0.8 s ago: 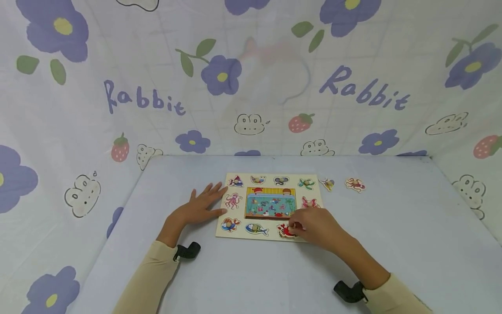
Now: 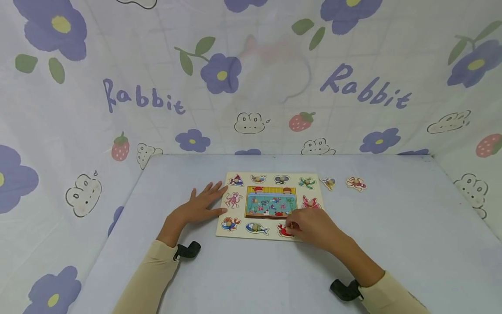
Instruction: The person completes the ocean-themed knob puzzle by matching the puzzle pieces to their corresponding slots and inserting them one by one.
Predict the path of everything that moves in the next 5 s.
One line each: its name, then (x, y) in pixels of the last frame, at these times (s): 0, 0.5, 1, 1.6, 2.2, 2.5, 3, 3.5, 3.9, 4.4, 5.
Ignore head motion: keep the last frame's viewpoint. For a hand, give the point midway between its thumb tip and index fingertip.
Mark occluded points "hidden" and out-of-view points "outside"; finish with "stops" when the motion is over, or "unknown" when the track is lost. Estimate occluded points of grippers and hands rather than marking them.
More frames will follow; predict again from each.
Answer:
right hand: (288, 225) (288, 226) (287, 226) (287, 225) (319, 176) (324, 177) (325, 182) stops

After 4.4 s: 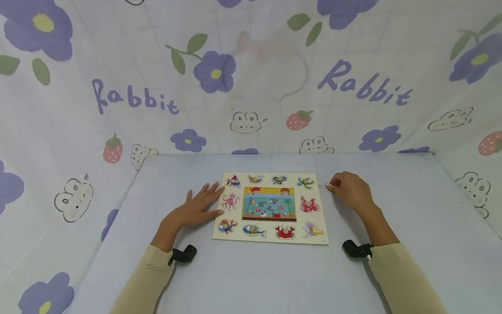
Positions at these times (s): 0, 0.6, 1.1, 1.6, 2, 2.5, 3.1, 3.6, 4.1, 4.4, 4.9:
purple and yellow angelfish puzzle piece: (326, 185) (327, 184) (325, 180) (317, 180) (313, 189) (312, 208) (313, 226) (312, 229) stops
right hand: (326, 185) (327, 182) (325, 179) (317, 179) (313, 191) (313, 208) (312, 221) stops

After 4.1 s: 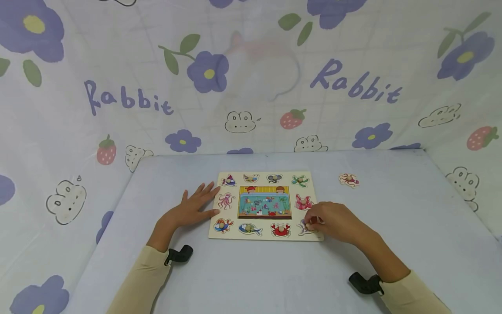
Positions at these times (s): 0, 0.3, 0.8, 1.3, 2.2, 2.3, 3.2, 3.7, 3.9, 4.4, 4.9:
right hand: (307, 222) (306, 222) (306, 221) (305, 222) (324, 192) (328, 186) (341, 170) (344, 178) stops

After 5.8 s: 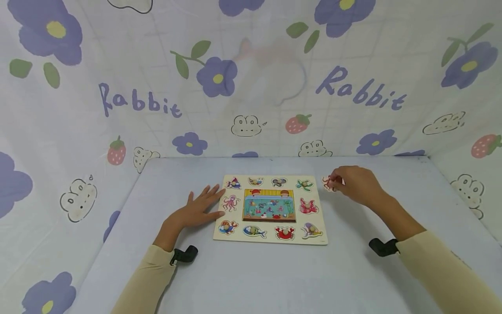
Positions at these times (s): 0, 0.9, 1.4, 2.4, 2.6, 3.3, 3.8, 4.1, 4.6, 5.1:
red octopus puzzle piece: (331, 182) (282, 195) (254, 200) (230, 204) stops
right hand: (328, 183) (282, 192) (258, 197) (238, 199) stops

